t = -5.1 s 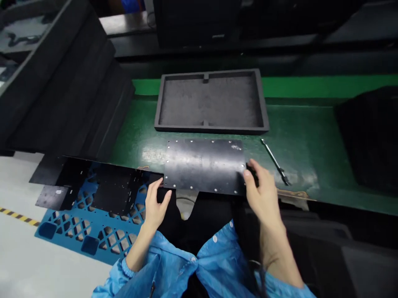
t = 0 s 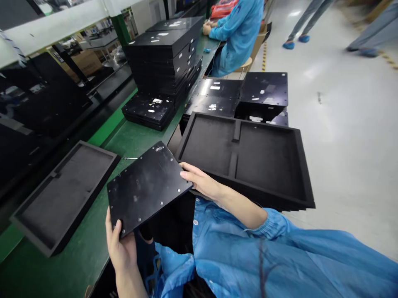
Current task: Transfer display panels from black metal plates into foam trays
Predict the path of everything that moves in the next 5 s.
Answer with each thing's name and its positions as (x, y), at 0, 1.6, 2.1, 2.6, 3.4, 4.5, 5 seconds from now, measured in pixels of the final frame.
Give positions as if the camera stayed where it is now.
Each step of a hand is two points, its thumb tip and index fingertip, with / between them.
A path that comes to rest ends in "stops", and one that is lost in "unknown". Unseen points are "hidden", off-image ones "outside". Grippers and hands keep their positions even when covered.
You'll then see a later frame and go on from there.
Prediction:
black metal plate with screws: (148, 187) (137, 197) (159, 174) (200, 138) (232, 132) (228, 131) (250, 130)
right hand: (179, 173)/(176, 174) (165, 192)/(163, 194) (201, 162)/(193, 162) (236, 113)/(227, 122) (257, 110)/(247, 117) (242, 112)/(235, 115) (260, 131)/(247, 135)

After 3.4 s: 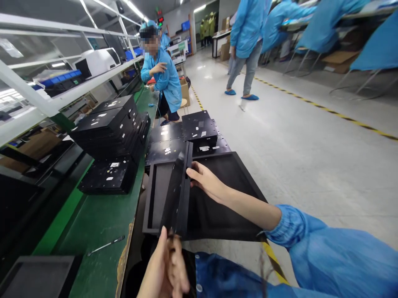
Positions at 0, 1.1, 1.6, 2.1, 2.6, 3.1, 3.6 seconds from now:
black metal plate with screws: (179, 190) (178, 187) (194, 181) (185, 157) (177, 137) stops
right hand: (185, 170)/(185, 171) (179, 170)/(177, 170) (201, 178)/(196, 182) unknown

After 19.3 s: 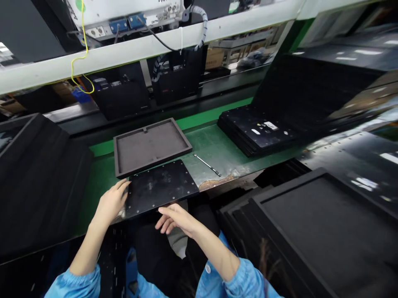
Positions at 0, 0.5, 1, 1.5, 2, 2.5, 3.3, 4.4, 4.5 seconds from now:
thin metal pry tool: (207, 165) (207, 165) (209, 176) (198, 211) (199, 208) (196, 208) (195, 207) (199, 202) (197, 200)
left hand: (126, 191)/(132, 181) (172, 206)/(165, 181) (177, 197)/(171, 178) (177, 173)/(174, 163) (178, 171)/(174, 161) (177, 171)/(174, 161) (179, 174)/(176, 162) (160, 196)/(173, 190) (156, 192)/(170, 184)
right hand: (157, 208)/(155, 215) (203, 180)/(204, 173) (214, 184)/(212, 184) (201, 217)/(197, 220) (200, 213)/(198, 215) (198, 213)/(195, 219) (196, 211)/(194, 217) (204, 205)/(207, 210) (204, 204)/(207, 208)

